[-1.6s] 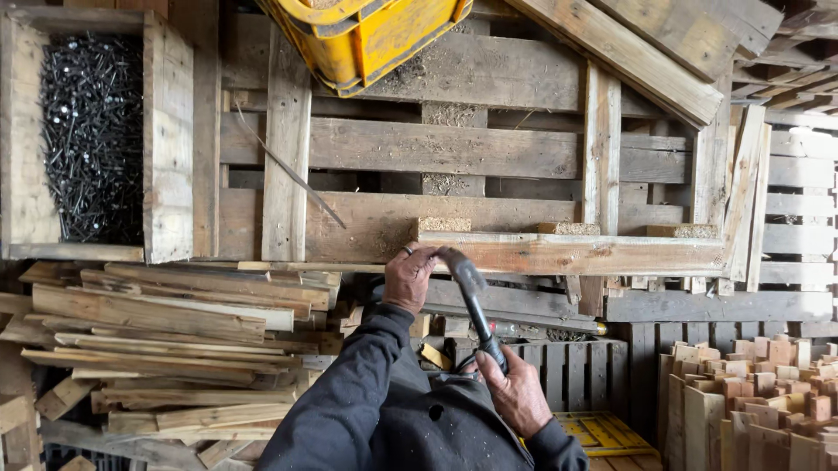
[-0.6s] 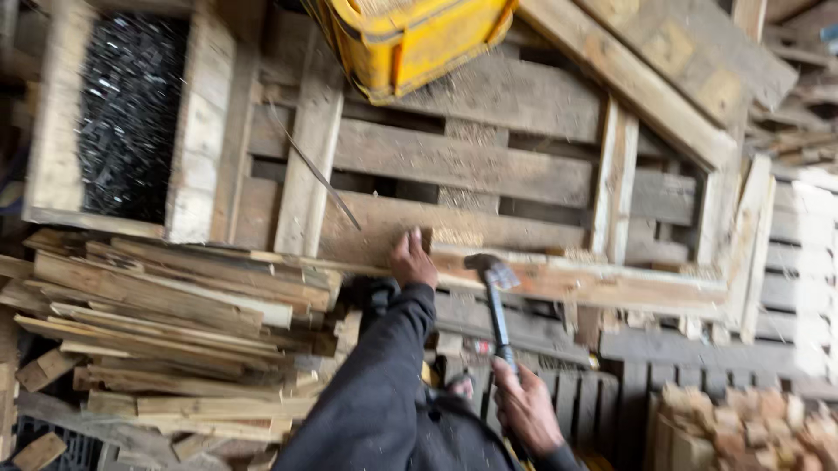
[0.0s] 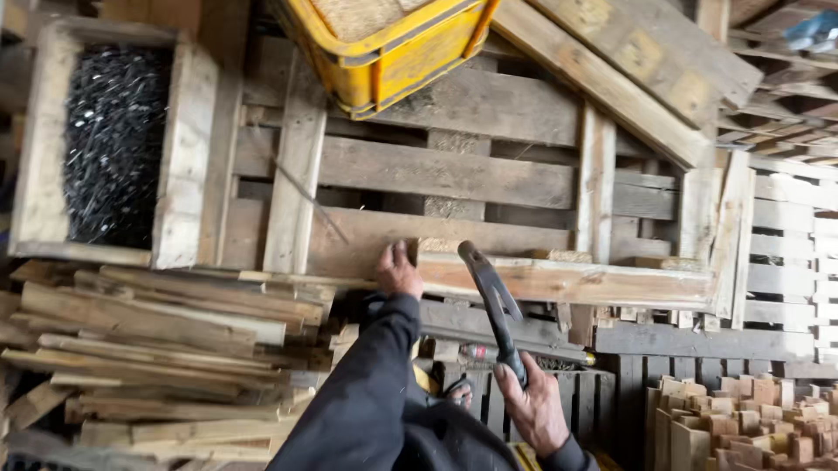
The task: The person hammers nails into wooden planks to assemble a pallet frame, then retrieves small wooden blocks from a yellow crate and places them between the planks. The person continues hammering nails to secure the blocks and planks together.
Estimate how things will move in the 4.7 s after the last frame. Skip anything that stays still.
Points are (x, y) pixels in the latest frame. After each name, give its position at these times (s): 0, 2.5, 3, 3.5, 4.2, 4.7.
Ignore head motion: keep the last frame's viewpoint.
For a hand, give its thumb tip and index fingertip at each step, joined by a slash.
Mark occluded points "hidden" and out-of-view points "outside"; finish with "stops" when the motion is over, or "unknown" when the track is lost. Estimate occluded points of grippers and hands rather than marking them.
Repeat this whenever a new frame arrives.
claw hammer: (495, 307) (505, 190) stops
plank assembly with nailed blocks: (563, 279) hidden outside outside hidden hidden
right hand: (497, 375)/(503, 373) (588, 378)/(558, 358) outside outside (527, 319)/(521, 306) (460, 9)/outside

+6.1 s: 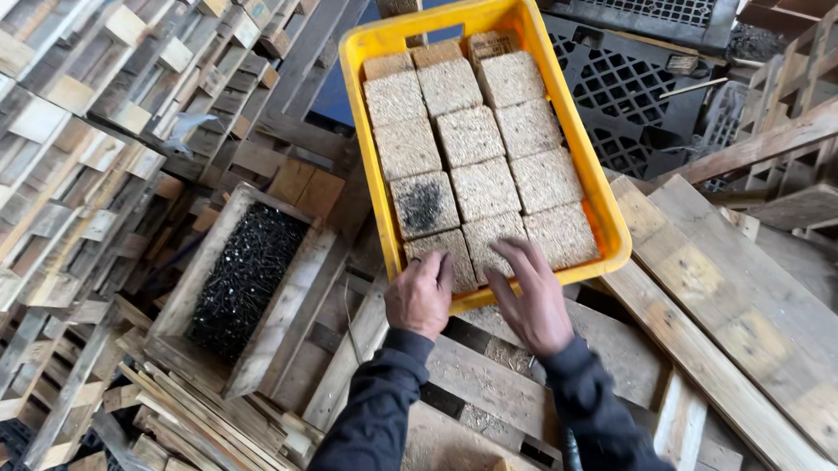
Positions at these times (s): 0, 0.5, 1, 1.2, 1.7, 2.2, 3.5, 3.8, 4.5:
chipboard block: (441, 255) (441, 255) (441, 255) (441, 255) (436, 275) (557, 190) hidden (555, 261) outside
black-stained chipboard block: (424, 204) (424, 204) (424, 204) (424, 204) (424, 204) (434, 210) (368, 377) (403, 455) (367, 446)
left hand: (450, 258)/(444, 255) (455, 269)/(449, 253) (440, 282)/(435, 240) (443, 303)/(425, 245) (422, 253)/(420, 237) (428, 258)/(412, 172) (354, 404)/(352, 360) outside/(406, 427) (481, 256)/(448, 257)
right hand: (492, 281)/(498, 251) (497, 231)/(502, 212) (477, 285)/(513, 232) (487, 294)/(493, 229) (459, 310)/(444, 237) (556, 244)/(596, 163) unknown

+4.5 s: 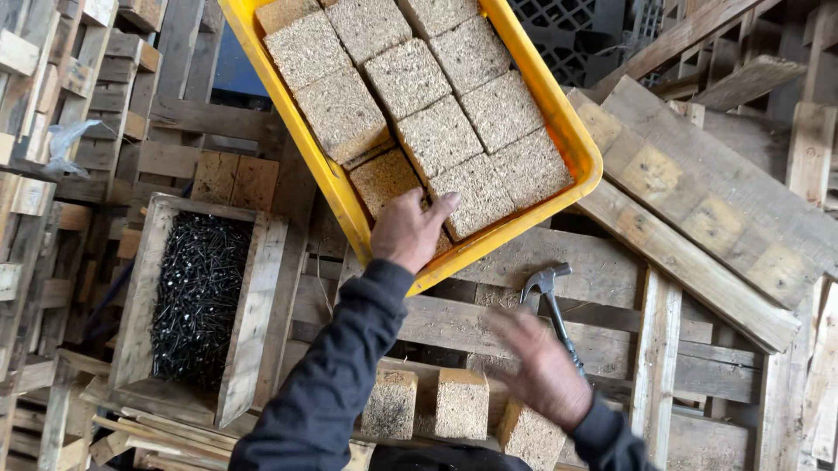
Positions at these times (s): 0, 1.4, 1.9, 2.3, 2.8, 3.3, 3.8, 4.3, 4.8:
loose wooden plank: (681, 262) (681, 262) (681, 262) (681, 262) (681, 262) (681, 262) (681, 262) (685, 262) (610, 278)
chipboard block: (530, 434) (530, 434) (530, 434) (530, 434) (527, 447) (569, 461) (558, 449) (552, 455) (552, 455)
chipboard block: (470, 196) (482, 257) (600, 368) outside outside outside outside (627, 468) (627, 468)
left hand: (451, 200)/(417, 209) (480, 286)/(464, 244) (448, 375)/(460, 377) (491, 432)/(495, 418) (503, 470)/(517, 403) outside/(552, 417) outside/(543, 406) (525, 425)/(486, 382) (589, 384)/(564, 356)
right hand: (491, 367)/(490, 314) (459, 310)/(517, 231) (606, 401)/(606, 359) outside/(660, 462) outside outside/(637, 468) outside/(647, 460) (763, 320)/(823, 305) (673, 384)/(706, 379)

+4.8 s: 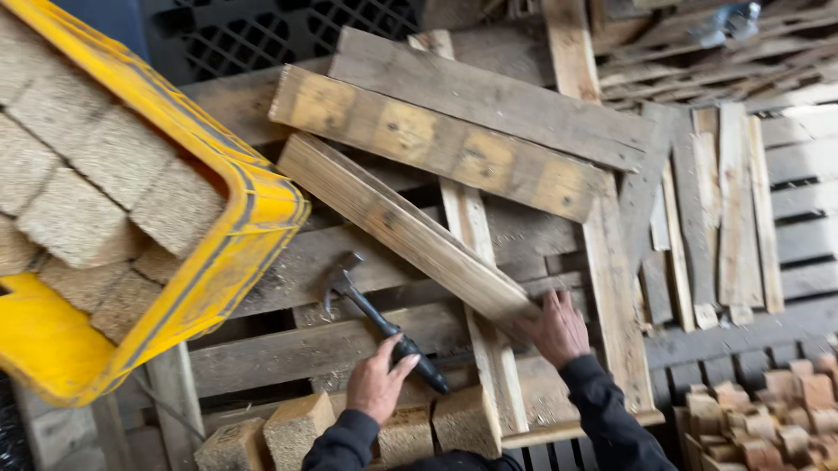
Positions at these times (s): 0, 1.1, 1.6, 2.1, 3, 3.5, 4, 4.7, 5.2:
loose wooden plank: (412, 238) (487, 175) (473, 158) (452, 156) (354, 199) stops
chipboard block: (300, 429) (300, 429) (300, 429) (300, 429) (300, 429) (286, 354) (319, 455) stops
black-stained chipboard block: (233, 449) (233, 449) (233, 449) (233, 449) (233, 449) (233, 449) (233, 449) (246, 436) (254, 439)
chipboard block: (466, 423) (466, 423) (466, 423) (466, 423) (464, 427) (426, 440) stops
chipboard block: (76, 220) (76, 220) (76, 220) (76, 220) (76, 220) (76, 220) (76, 220) (76, 220) (101, 187)
left hand: (414, 355)/(398, 331) (400, 370)/(405, 355) (381, 385)/(386, 367) (394, 386)/(414, 386) (315, 463)/(288, 393) (301, 373)/(270, 317) (326, 470)/(317, 408) (268, 454)/(212, 432) outside/(222, 417)
right hand: (508, 318)/(544, 298) (495, 256)/(503, 257) (424, 207)/(474, 201) (453, 244)/(472, 220) (463, 462)/(463, 388) (432, 457)/(416, 401) (434, 458)/(421, 403) (175, 394)/(140, 361) (96, 232)/(77, 177)

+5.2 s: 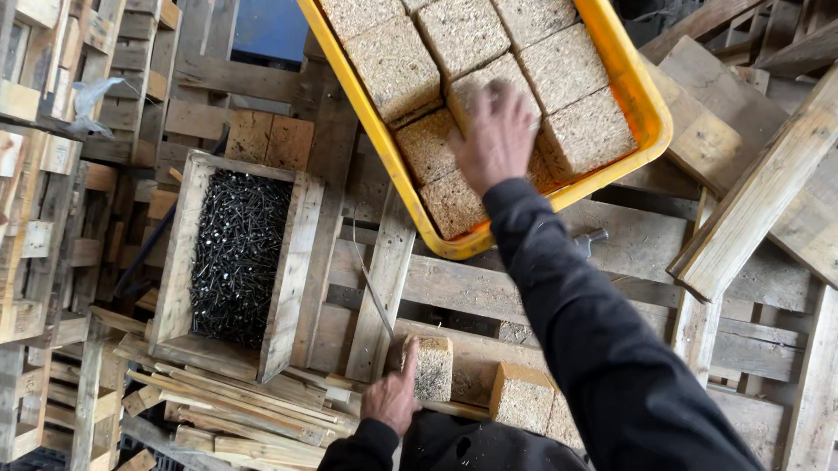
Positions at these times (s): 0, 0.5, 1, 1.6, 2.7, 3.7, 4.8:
black-stained chipboard block: (427, 368) (445, 320) (451, 296) (489, 297) (492, 281) (441, 275) (443, 292)
chipboard block: (491, 94) (488, 105) (484, 119) (530, 298) (542, 308) (491, 296) (495, 303)
chipboard block: (588, 132) (588, 132) (588, 132) (588, 132) (599, 135) (556, 300) (547, 307)
left hand: (416, 399)/(409, 335) (442, 356)/(413, 297) (450, 330)/(423, 264) (471, 323)/(478, 254) (546, 285)/(531, 279) (479, 332)/(477, 261) (570, 393)/(575, 392)

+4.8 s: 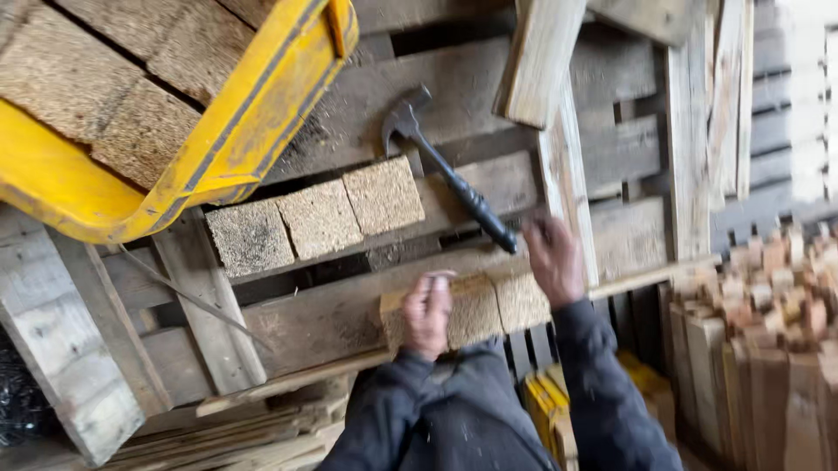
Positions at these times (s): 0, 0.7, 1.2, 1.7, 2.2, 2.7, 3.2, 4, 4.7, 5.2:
chipboard block: (471, 311) (471, 311) (471, 311) (485, 309) (538, 295) stops
chipboard block: (399, 318) (399, 318) (399, 318) (399, 318) (413, 319) (402, 293) (367, 324) (374, 334) (370, 341) (370, 341)
chipboard block: (522, 300) (630, 261) (660, 243) (665, 253) stops
left hand: (444, 275)/(452, 270) (483, 334)/(491, 347) (485, 378)/(492, 347) (405, 320)/(401, 301) (423, 352)/(390, 286) (405, 318)/(357, 256) (342, 357)/(381, 306) (352, 331)/(405, 331) (520, 295)/(480, 276) (507, 296)/(495, 310)
right hand: (522, 218)/(524, 210) (625, 291)/(647, 228) (618, 294)/(635, 224) (514, 314)/(484, 270) (547, 306)/(529, 254) (547, 307)/(527, 250) (546, 307)/(529, 257) (546, 311)/(531, 259) (542, 318)/(554, 293) (535, 337)/(549, 303)

